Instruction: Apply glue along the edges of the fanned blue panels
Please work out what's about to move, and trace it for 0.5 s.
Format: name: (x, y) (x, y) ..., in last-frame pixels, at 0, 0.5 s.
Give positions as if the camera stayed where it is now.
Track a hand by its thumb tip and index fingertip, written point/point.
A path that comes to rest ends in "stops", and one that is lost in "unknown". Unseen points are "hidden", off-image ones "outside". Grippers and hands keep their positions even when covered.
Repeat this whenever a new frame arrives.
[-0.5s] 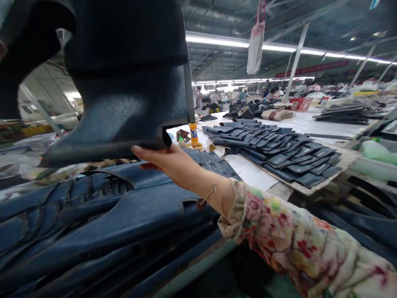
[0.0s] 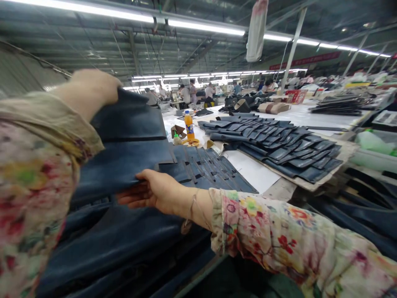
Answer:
dark blue leather panel: (121, 149) (151, 164)
right hand: (139, 181)/(127, 188) (152, 191)/(135, 202)

